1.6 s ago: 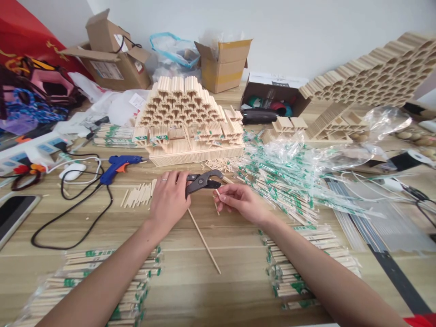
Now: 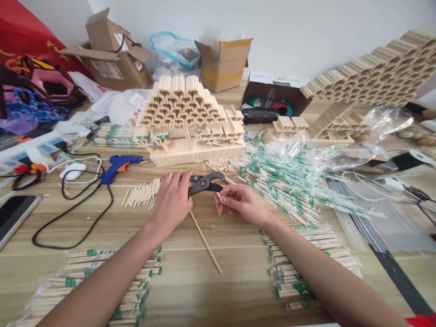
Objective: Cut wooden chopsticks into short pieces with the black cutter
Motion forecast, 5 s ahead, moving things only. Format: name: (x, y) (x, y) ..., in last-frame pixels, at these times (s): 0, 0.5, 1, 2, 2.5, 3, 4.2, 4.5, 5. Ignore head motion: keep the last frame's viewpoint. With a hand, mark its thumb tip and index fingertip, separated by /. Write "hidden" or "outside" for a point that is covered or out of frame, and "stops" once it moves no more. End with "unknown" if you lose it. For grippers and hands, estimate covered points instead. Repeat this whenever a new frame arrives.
black cutter: (203, 183) (201, 183) (188, 170) (202, 183) (192, 176) (213, 206) (177, 170) (181, 173) (190, 186)
partly cut wooden chopstick: (219, 194) (218, 193) (216, 190) (219, 193) (221, 188) (217, 194) (205, 180) (205, 183) (212, 186)
wooden chopstick: hidden hidden (221, 174) (221, 174) (221, 174) (221, 174) (210, 171) (204, 179) (203, 179)
left hand: (183, 190)/(194, 174) (181, 189)/(191, 173) (173, 184)/(178, 169) (183, 190)/(192, 174) (181, 186)/(184, 179) (195, 206)/(213, 192) (190, 178)/(190, 180) (191, 180)/(190, 183) (197, 189)/(198, 186)
right hand: (218, 198)/(218, 200) (218, 198)/(217, 199) (219, 200)/(217, 200) (218, 199)/(218, 200) (220, 198)/(221, 196) (219, 202)/(224, 197) (230, 186)/(222, 178) (224, 192)/(216, 185) (220, 194)/(217, 188)

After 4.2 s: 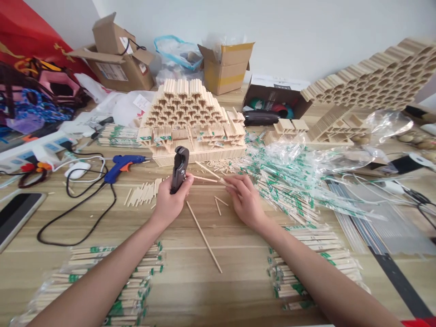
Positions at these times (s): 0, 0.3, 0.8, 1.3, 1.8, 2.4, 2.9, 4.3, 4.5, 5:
black cutter: (179, 170) (183, 173) (192, 186) (202, 194) (199, 181) (208, 187) stops
partly cut wooden chopstick: (206, 180) (206, 183) (214, 186) (220, 181) (223, 180) (219, 182) stops
wooden chopstick: (211, 172) (206, 179) (205, 179) (212, 172) (218, 171) (213, 174) stops
left hand: (192, 178)/(192, 180) (193, 180)/(192, 183) (199, 189)/(199, 186) (193, 196)/(204, 186) (187, 190)/(195, 173) (195, 194)/(202, 184) (195, 195)/(203, 182) (198, 196)/(202, 187) stops
right hand: (231, 187)/(223, 179) (225, 192)/(217, 185) (221, 194)/(219, 188) (227, 191)/(223, 186) (228, 190)/(227, 186) (226, 192)/(224, 186) (227, 193)/(223, 187) stops

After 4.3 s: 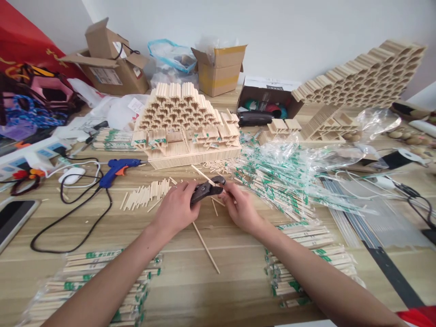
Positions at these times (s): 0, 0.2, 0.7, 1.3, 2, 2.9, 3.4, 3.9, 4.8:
wooden chopstick: (205, 176) (205, 177) (206, 176) (206, 176) (207, 176) (212, 181) stops
left hand: (194, 198)/(198, 189) (192, 199)/(197, 190) (191, 199)/(196, 190) (189, 199)/(195, 189) (189, 193)/(193, 182) (205, 194)/(192, 196) (207, 194)/(194, 200) (207, 194)/(194, 202) (207, 194)/(192, 204)
right hand: (222, 194)/(217, 187) (222, 195)/(217, 188) (223, 195)/(217, 190) (222, 195)/(217, 190) (223, 192)/(221, 189) (221, 194)/(218, 192) (220, 192)/(218, 195) stops

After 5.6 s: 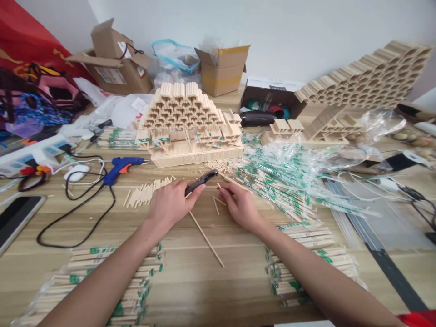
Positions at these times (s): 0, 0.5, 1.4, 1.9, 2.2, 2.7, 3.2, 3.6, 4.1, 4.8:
black cutter: (200, 183) (190, 172) (207, 186) stops
left hand: (202, 186)/(187, 192) (194, 179)/(183, 168) (208, 193)/(200, 180) (210, 196)/(201, 185) (210, 197)/(201, 185) (210, 196)/(202, 182) (211, 195)/(202, 180) (209, 192)/(198, 180) (210, 195)/(202, 180) (211, 196)/(203, 180)
right hand: (222, 190)/(218, 192) (224, 189)/(221, 189) (224, 191)/(222, 197) (224, 191)/(223, 199) stops

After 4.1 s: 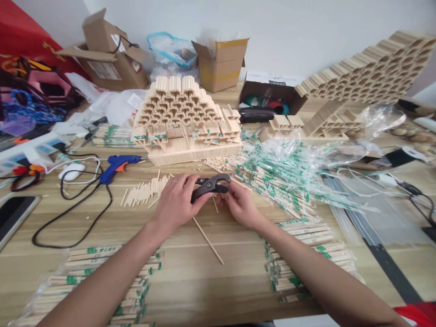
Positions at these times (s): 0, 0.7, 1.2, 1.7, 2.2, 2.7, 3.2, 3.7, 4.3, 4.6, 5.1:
black cutter: (208, 185) (208, 185) (181, 166) (208, 185) (207, 183) (187, 169) (191, 174) (209, 191) (174, 172) (176, 173) (195, 188)
long wooden chopstick: (205, 236) (205, 236) (205, 236) (205, 236) (205, 236) (205, 236) (205, 236) (205, 236) (205, 236) (205, 236) (190, 243)
left hand: (209, 193)/(201, 177) (210, 194)/(201, 178) (188, 175)/(176, 166) (210, 194)/(202, 178) (210, 192)/(200, 180) (188, 175)/(180, 175) (200, 184)/(192, 193) (211, 200)/(212, 198) (167, 183)/(161, 183) (169, 184)/(162, 186) (188, 199)/(184, 203)
right hand: (221, 189)/(221, 199) (221, 190)/(220, 199) (220, 192)/(220, 204) (220, 190)/(221, 200) (220, 187)/(220, 198) (221, 189)/(220, 196) (221, 190)/(217, 182) (214, 195)/(221, 196) (217, 196)/(216, 194) (218, 197)/(214, 194) (222, 195)/(216, 192)

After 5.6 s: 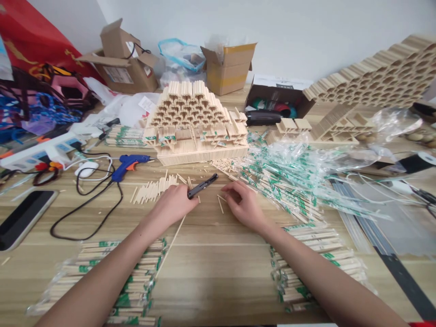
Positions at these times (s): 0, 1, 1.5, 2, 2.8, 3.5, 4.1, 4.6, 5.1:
black cutter: (201, 187) (188, 173) (201, 180) (209, 183) (206, 181) (199, 176) (187, 170) (159, 163) (156, 161)
long wooden chopstick: (172, 243) (235, 192) (226, 179) (225, 180) (222, 180) (222, 184) (213, 188) (203, 173) (201, 172)
wooden chopstick: (227, 174) (227, 174) (227, 174) (227, 174) (227, 174) (227, 174) (227, 174) (224, 174) (218, 170)
left hand: (195, 198)/(189, 201) (200, 179)/(200, 184) (200, 187)/(198, 181) (204, 192)/(202, 187) (207, 184)/(197, 193) (201, 179)/(195, 192) (201, 176)/(195, 188) (178, 164)/(175, 172) (175, 163)/(173, 172)
right hand: (228, 194)/(223, 192) (236, 196)/(226, 193) (232, 191)/(224, 176) (231, 192)/(223, 176) (229, 191)/(221, 181) (231, 190)/(227, 188) (225, 198)/(222, 198) (238, 185)/(235, 175) (235, 186)/(228, 177)

